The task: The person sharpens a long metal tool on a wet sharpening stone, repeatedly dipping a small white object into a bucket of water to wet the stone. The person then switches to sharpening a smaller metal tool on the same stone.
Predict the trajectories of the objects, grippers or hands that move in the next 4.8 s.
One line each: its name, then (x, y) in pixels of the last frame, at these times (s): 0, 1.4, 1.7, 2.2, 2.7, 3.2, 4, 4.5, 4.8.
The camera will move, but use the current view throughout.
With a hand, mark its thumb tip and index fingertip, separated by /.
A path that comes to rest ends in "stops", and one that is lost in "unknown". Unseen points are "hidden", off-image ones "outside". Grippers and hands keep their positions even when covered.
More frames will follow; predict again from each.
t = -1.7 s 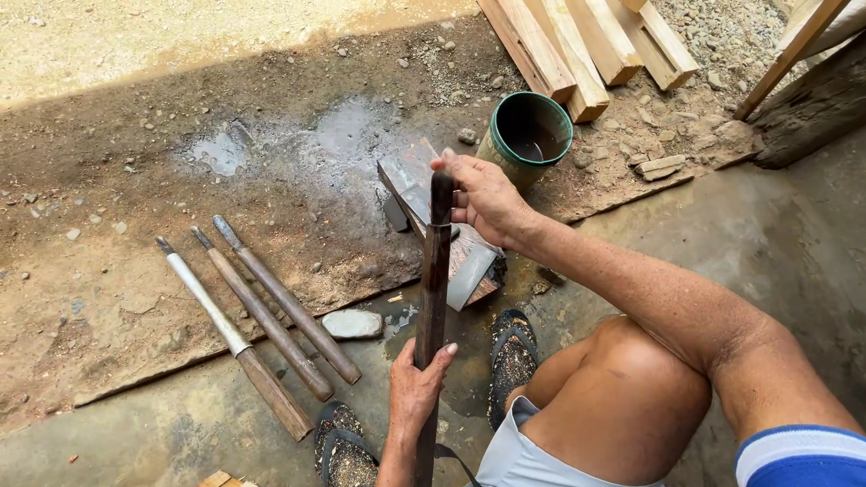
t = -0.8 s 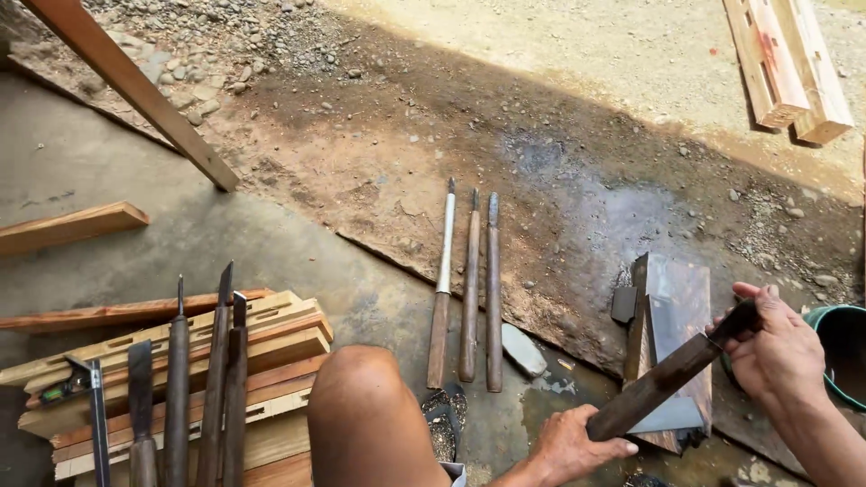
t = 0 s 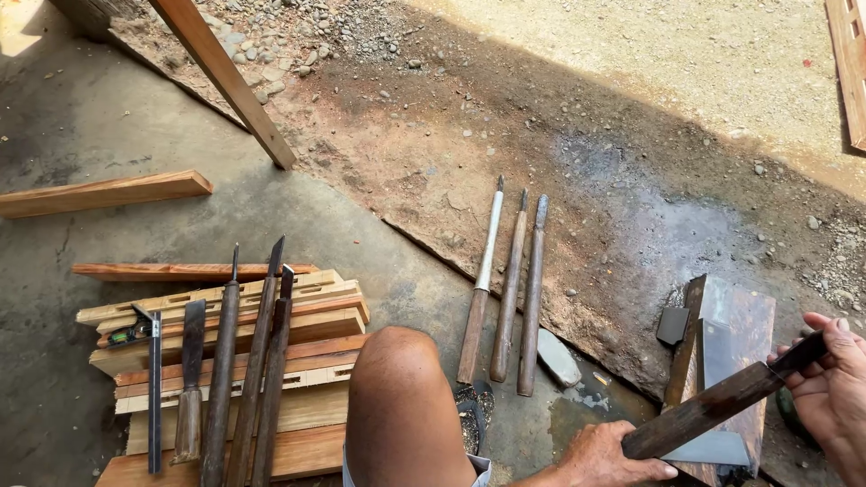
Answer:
long chisel with dark wooden handle: (677, 426) (626, 341) (661, 408) (683, 431) (670, 432) (640, 420) (674, 443) (687, 453) (702, 440)
left hand: (664, 468)/(639, 452) (619, 432)/(613, 408) (610, 440)/(592, 418) (651, 467)/(624, 455) (635, 464)/(631, 424) (618, 435)/(596, 405) (654, 474)/(627, 442) outside/(642, 456) outside/(642, 459)
right hand: (842, 325)/(810, 326) (754, 298)/(729, 310) outside/(829, 350) outside/(850, 352) outside/(818, 358) (858, 369)/(820, 356) outside/(864, 371) outside outside

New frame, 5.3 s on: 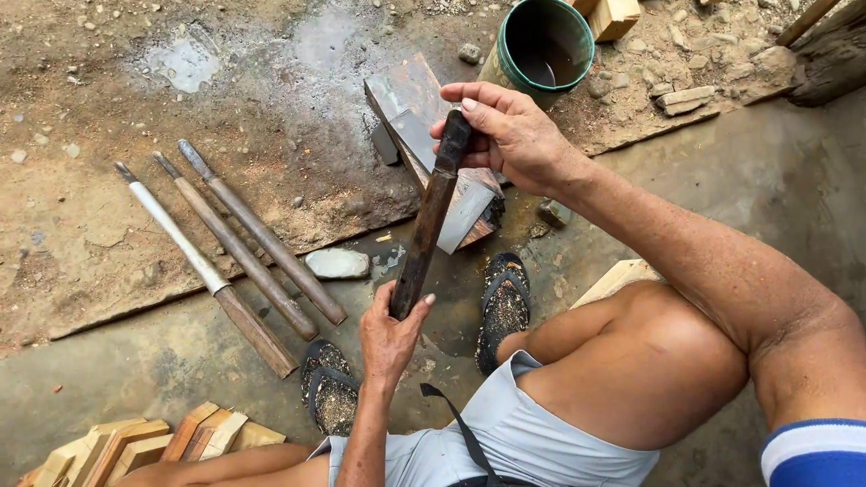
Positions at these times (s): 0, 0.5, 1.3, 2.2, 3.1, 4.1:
long chisel with dark wooden handle: (417, 257) (372, 269) (326, 280) (334, 285) (314, 260) (350, 265)
light gray rectangular whetstone: (464, 216) (464, 216) (453, 232) (418, 149) (460, 191) (460, 191)
left hand: (430, 298)/(406, 286) (400, 286)/(389, 290) (359, 289)/(357, 298) (358, 285)/(358, 295) (340, 270)/(343, 283) (375, 297)/(370, 294)
right hand: (471, 106)/(446, 94) (472, 100)/(452, 101) (473, 213)/(468, 209) (436, 182)/(452, 163) (381, 160)/(368, 139) (524, 82)/(527, 86)

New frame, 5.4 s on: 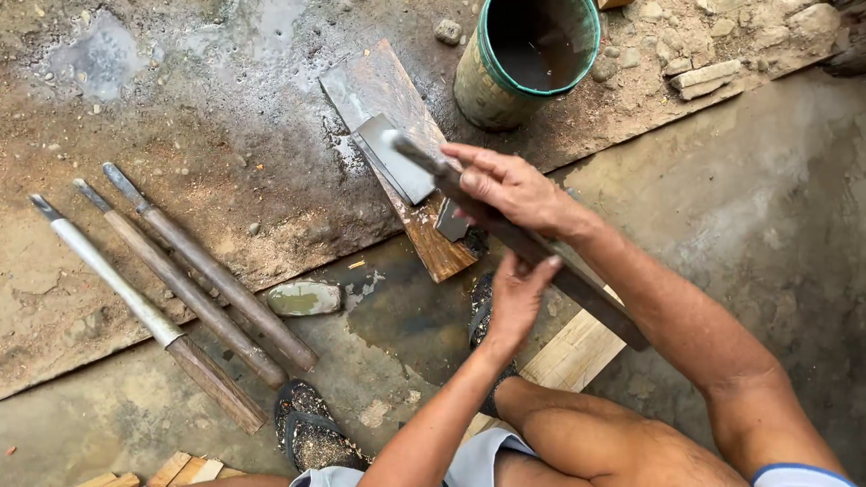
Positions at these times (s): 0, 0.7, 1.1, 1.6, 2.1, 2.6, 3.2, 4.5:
long chisel with dark wooden handle: (521, 241) (557, 235) (617, 327) (639, 310) (644, 317) (656, 302) (659, 305) (663, 301)
small dark sharpening stone: (452, 222) (519, 224) (508, 294) (514, 252) (517, 250) (513, 254) stops
left hand: (553, 261)/(543, 242) (525, 247)/(497, 233) (510, 313)/(488, 283) (510, 289)/(491, 254) (510, 285)/(493, 253) (510, 288)/(493, 259) stops
right hand: (466, 179)/(444, 150) (553, 238)/(548, 214) (534, 298)/(520, 282) (536, 281)/(520, 263) (540, 283)/(525, 271) (538, 281)/(527, 263) (536, 288)/(527, 261) (542, 278)/(530, 265)

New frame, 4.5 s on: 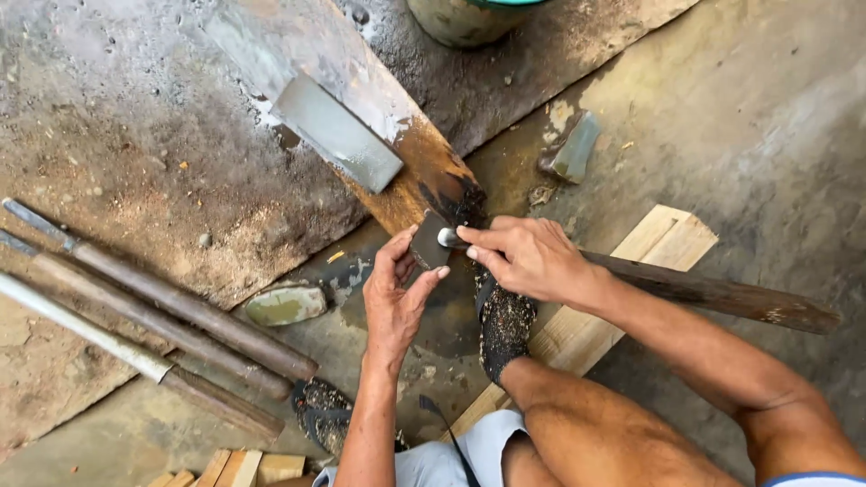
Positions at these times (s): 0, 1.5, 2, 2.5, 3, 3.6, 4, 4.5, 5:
long chisel with dark wooden handle: (636, 276) (630, 282) (628, 293) (630, 291) (634, 290) (631, 287) (566, 294) (626, 284) (631, 277)

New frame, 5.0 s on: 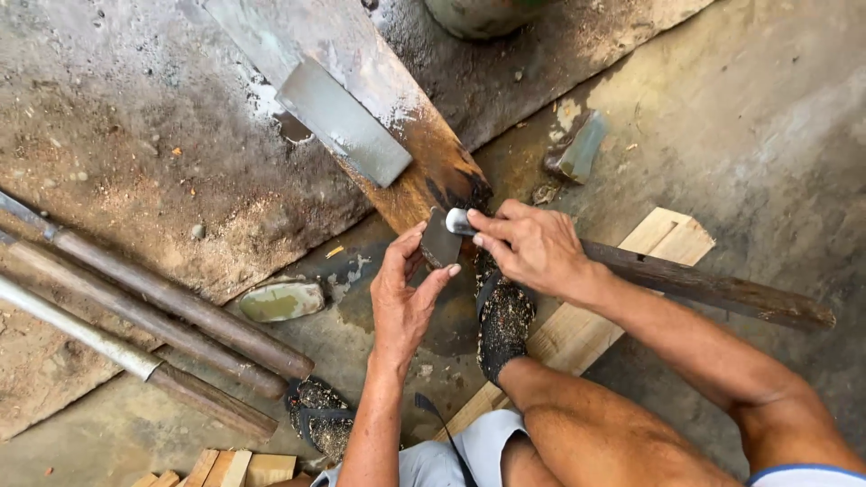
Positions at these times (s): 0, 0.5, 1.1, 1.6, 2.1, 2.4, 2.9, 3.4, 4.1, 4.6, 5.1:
long chisel with dark wooden handle: (636, 268) (627, 274) (378, 294) outside (182, 169) (125, 240) (111, 304) (55, 313) (23, 250) (223, 172) (240, 171)
small dark sharpening stone: (441, 238) (436, 245) (404, 216) (377, 192) (377, 192) (377, 192) (377, 192) (361, 161) hidden hidden outside
left hand: (450, 265)/(423, 235) (447, 277)/(417, 246) (403, 242)/(383, 178) (90, 397)/(61, 337) (178, 391)/(122, 367) (170, 405)/(112, 364) (157, 386)/(125, 344) (113, 375)/(102, 324) (102, 338)/(95, 299) (249, 250)/(224, 231) (244, 241)/(219, 215)

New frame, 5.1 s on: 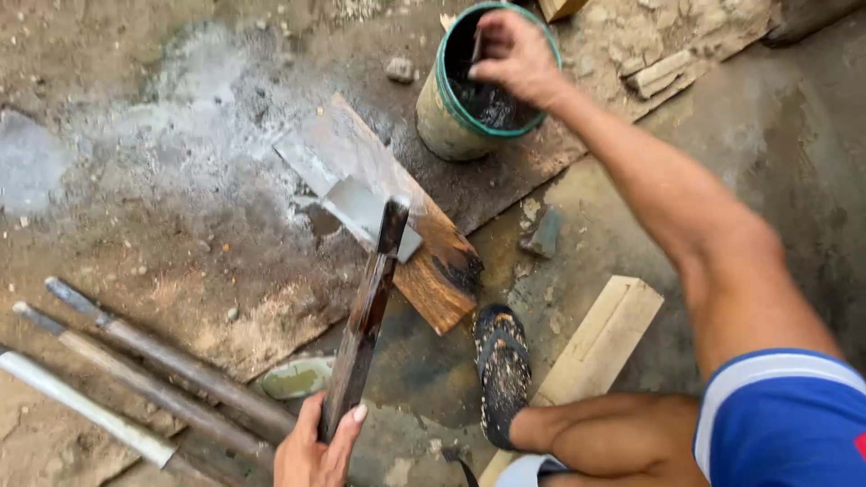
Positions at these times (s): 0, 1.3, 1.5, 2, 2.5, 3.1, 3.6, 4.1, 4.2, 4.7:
long chisel with dark wooden handle: (355, 358) (434, 358) (435, 351) stops
small dark sharpening stone: (478, 47) (480, 266) (480, 262) (476, 249) (481, 254) (479, 248) (477, 250) (473, 248) (471, 259) (475, 246)
left hand: (359, 411)/(334, 393) (441, 395)/(411, 399) stops
right hand: (479, 67)/(484, 22) (483, 268)/(478, 242) (481, 267)/(477, 243) (481, 259)/(476, 239) (484, 255)/(478, 236) (481, 254)/(475, 233) (477, 254)/(470, 233) (476, 257)/(469, 235) (476, 262)/(470, 241) (477, 255)/(472, 234)

